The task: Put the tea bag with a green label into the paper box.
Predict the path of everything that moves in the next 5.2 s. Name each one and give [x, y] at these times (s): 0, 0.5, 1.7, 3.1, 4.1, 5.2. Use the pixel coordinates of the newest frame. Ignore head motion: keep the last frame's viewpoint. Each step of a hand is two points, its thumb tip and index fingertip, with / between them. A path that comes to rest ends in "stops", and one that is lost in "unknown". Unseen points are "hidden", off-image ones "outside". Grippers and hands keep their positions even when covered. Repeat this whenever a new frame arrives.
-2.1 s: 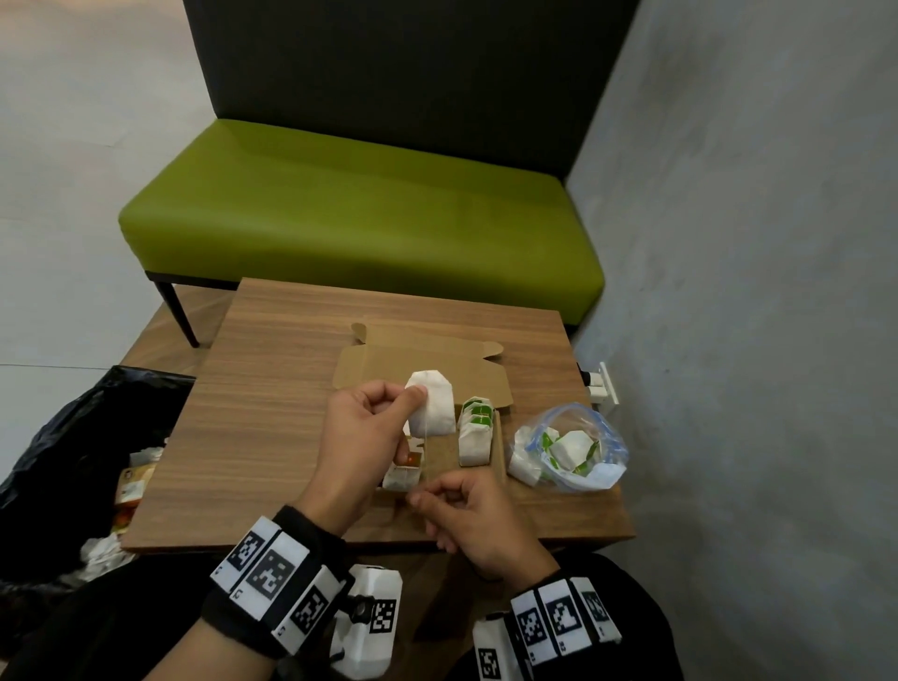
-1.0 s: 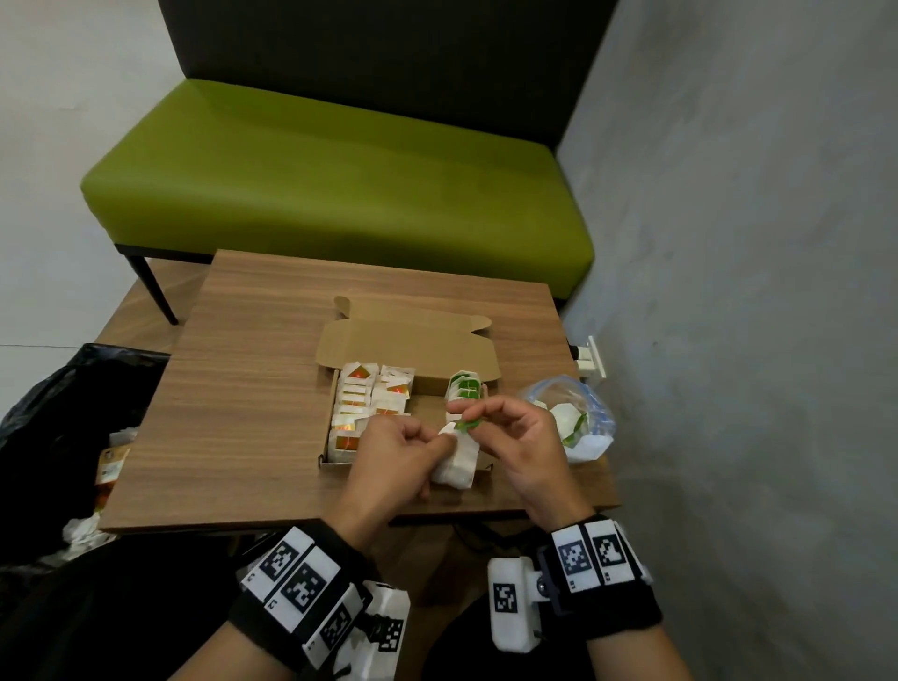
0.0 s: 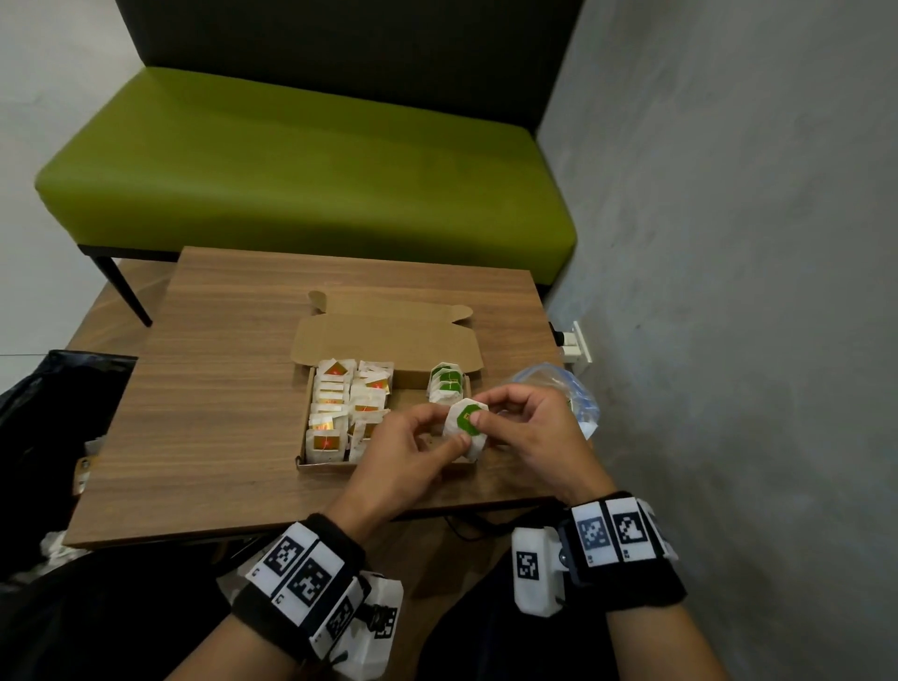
white tea bag with green label: [466, 427] [443, 393] [445, 411] [445, 411] [445, 411] hidden
white tea bag with green label: hidden hidden hidden hidden [561, 399] [510, 395]
clear plastic bag of tea bags: [564, 396] [564, 396] [564, 396] [534, 403] stops
left hand: [469, 435]/[470, 413] [431, 443]/[428, 416] [456, 441]/[461, 423] [514, 450]/[511, 411] [550, 394]/[550, 397] [501, 390]/[509, 384]
right hand: [472, 420]/[471, 405] [457, 390]/[455, 385] [538, 374]/[537, 370] [495, 412]/[505, 408] [548, 393]/[553, 388] [506, 391]/[507, 379]

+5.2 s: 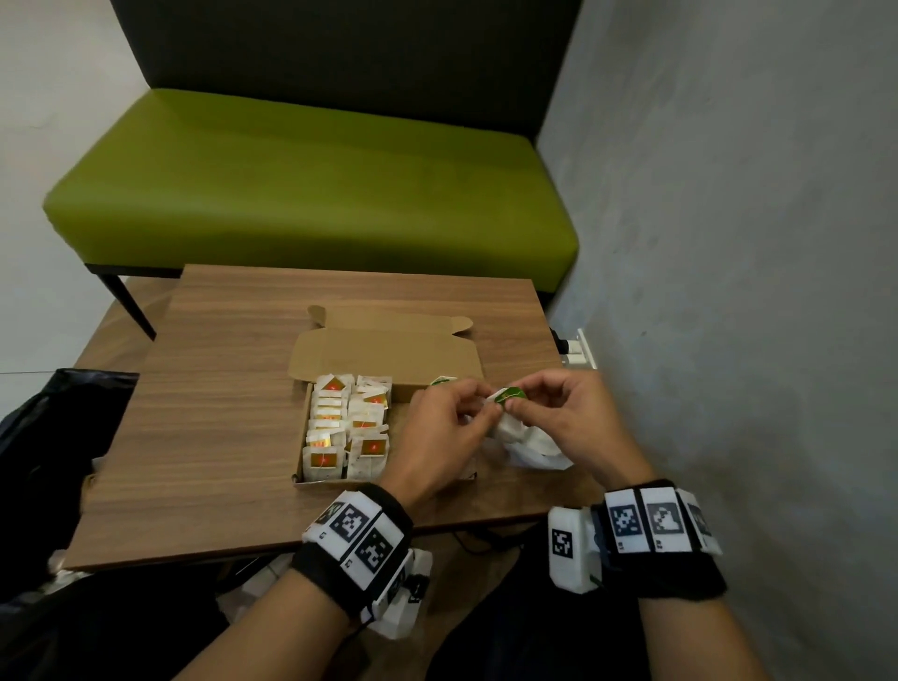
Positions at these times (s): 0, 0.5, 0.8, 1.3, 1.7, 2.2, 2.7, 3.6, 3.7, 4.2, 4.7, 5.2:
white tea bag with green label: [507, 414] [437, 437] [433, 432] [433, 433] [446, 433] stops
white tea bag with green label: hidden hidden hidden hidden hidden hidden hidden [451, 417] [449, 419] [447, 456] stops
clear plastic bag of tea bags: [537, 444] [537, 444] [537, 444] [537, 444] [537, 444] [541, 422] [560, 423] [556, 433] [556, 433] [556, 433] [556, 433] [556, 421]
left hand: [501, 405]/[509, 399] [447, 448]/[442, 414] [430, 477]/[429, 448] [439, 469]/[435, 440] [448, 480]/[438, 471] [509, 460]/[518, 409] [526, 457]/[528, 418] [443, 406]/[450, 417] [439, 410]/[447, 416] [435, 446]/[437, 435] [444, 444]/[437, 442] [518, 414]/[520, 391]
right hand: [506, 406]/[506, 393] [450, 421]/[444, 412] [442, 435]/[437, 426] [457, 426]/[444, 418] [483, 397]/[483, 386] [545, 440]/[555, 415] [565, 421]/[574, 432] [469, 394]/[468, 380] [460, 398]/[455, 393] [455, 439]/[453, 433] [495, 411]/[487, 407] [566, 423]/[565, 415]

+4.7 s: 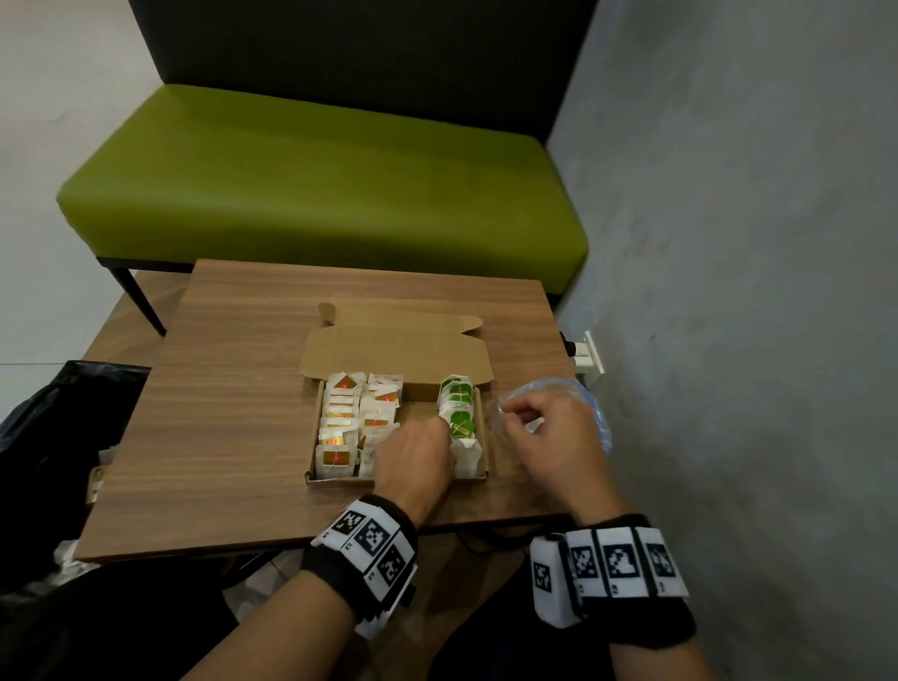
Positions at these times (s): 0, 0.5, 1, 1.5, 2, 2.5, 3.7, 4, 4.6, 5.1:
white tea bag with green label: hidden hidden hidden hidden hidden [575, 392] [465, 432] [454, 462] [464, 460] [457, 457]
clear plastic bag of tea bags: [558, 403] [559, 423] [564, 433] [551, 426] [556, 428] [565, 432] [554, 424] stops
left hand: [452, 443]/[445, 441] [528, 415]/[529, 392] [532, 444]/[526, 426] [541, 447]/[536, 419] [540, 437]/[525, 423] [538, 425]/[528, 402] [425, 440]/[426, 424] [439, 452]/[442, 427] [453, 434]/[452, 430] [443, 428]/[442, 399]
right hand: [504, 411]/[497, 407] [575, 425]/[573, 417] [578, 449]/[591, 409] [539, 447]/[538, 420] [539, 446]/[548, 434] [575, 392]/[579, 380] [466, 424]/[467, 416] [454, 457]/[455, 445] [467, 459]/[462, 440] [464, 447]/[456, 439]

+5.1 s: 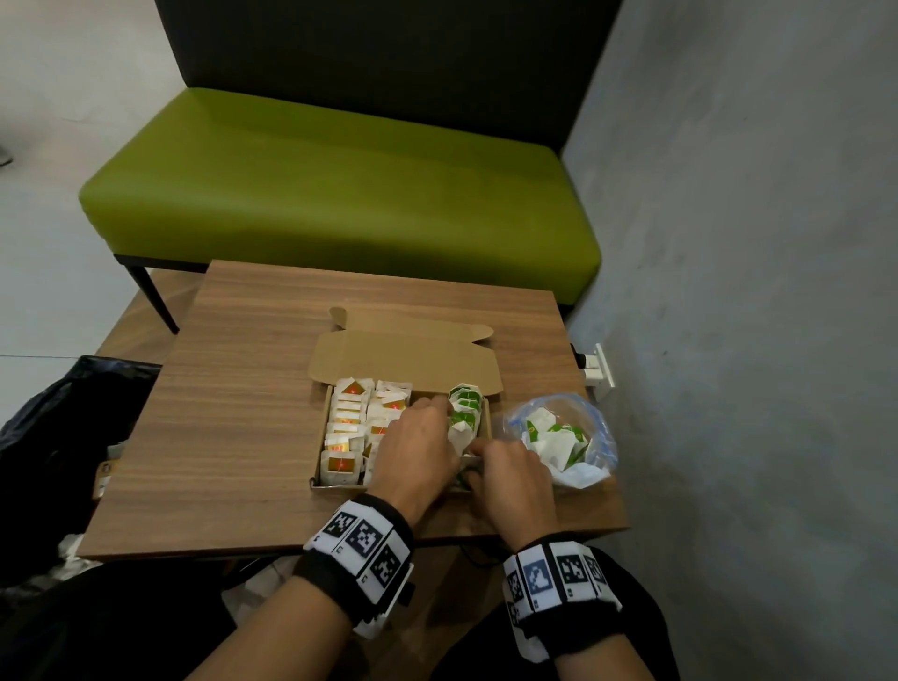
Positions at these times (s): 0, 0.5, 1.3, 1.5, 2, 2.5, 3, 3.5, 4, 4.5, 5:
white tea bag: hidden hidden hidden hidden hidden hidden [543, 432] [476, 441] [447, 413] [424, 423] [426, 400]
clear plastic bag of tea bags: [561, 441] [561, 441] [561, 441] [561, 441] [565, 441] [556, 441] [550, 425] stops
left hand: [450, 439]/[451, 409] [457, 462]/[449, 448] [472, 474]/[470, 454] [475, 470]/[477, 448] [530, 473]/[561, 422] [542, 492]/[556, 452] [543, 427]/[544, 424] [475, 437]/[480, 437] [464, 496]/[470, 462] [459, 505]/[465, 485] [459, 500]/[465, 489]
right hand: [471, 459]/[464, 450] [478, 442]/[479, 425] [475, 476]/[475, 465] [475, 482]/[473, 469] [581, 427]/[578, 412] [566, 438]/[570, 416] [549, 427]/[557, 380] [483, 423]/[482, 416] [446, 400]/[444, 398] [425, 410]/[420, 407] [442, 382]/[435, 384]

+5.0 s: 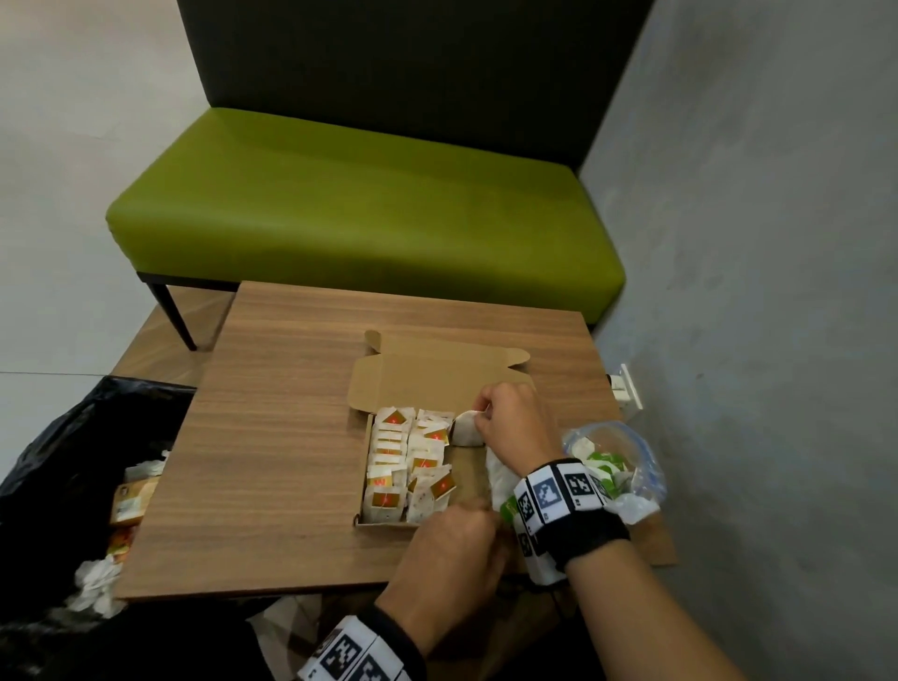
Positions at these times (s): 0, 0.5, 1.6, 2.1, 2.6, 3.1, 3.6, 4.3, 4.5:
white tea bag with green label: hidden hidden hidden [628, 469] [591, 438] [610, 441] [599, 460] [552, 488] [558, 519]
clear plastic bag of tea bags: [613, 472] [613, 472] [630, 476] [664, 513] stops
left hand: [508, 538]/[512, 526] [536, 524]/[539, 506] [608, 533]/[612, 507] [638, 473]/[637, 431] [588, 437]/[591, 438] [603, 448]/[603, 439] [599, 458]/[600, 459] [559, 492]/[557, 498] [563, 517]/[565, 516]
right hand: [483, 411]/[474, 412] [592, 428]/[587, 420] [603, 473]/[603, 471] [631, 469]/[622, 450] [637, 451]/[641, 441] [617, 428]/[610, 426] [612, 447]/[598, 439] [553, 519]/[539, 492] [586, 469]/[565, 452]

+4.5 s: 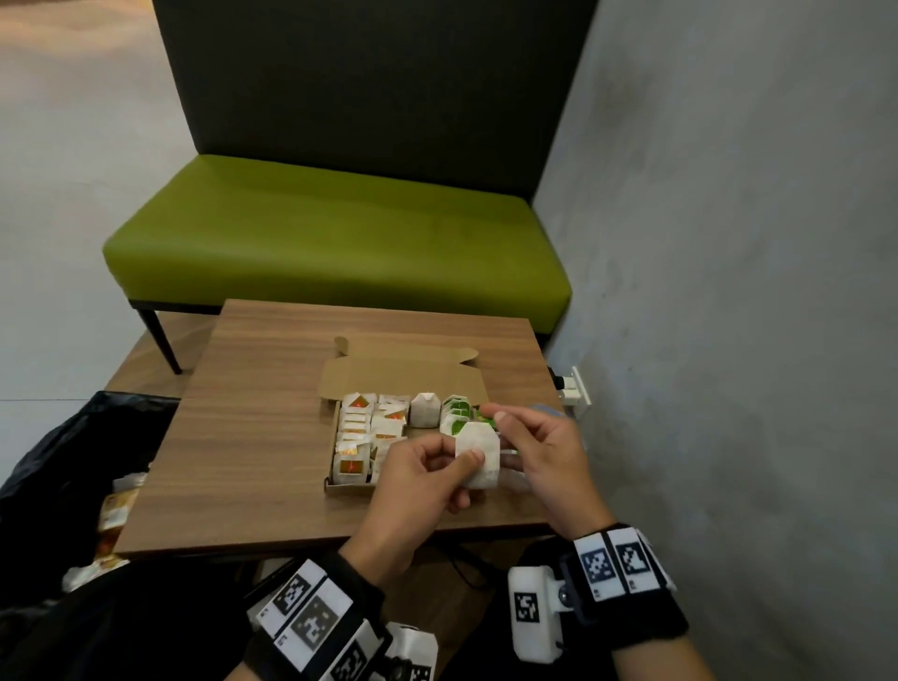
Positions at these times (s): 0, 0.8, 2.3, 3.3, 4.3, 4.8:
white tea bag with green label: [477, 455] [480, 479] [441, 437] [469, 491] [445, 463] [427, 427]
left hand: [478, 450]/[482, 452] [478, 461]/[490, 478] [433, 427]/[441, 446] [468, 473]/[465, 496] [450, 462]/[453, 455] [443, 487]/[438, 461]
right hand: [500, 418]/[483, 406] [497, 457]/[477, 455] [440, 491]/[434, 485] [478, 467]/[472, 458] [454, 449]/[450, 441] [428, 416]/[425, 411]

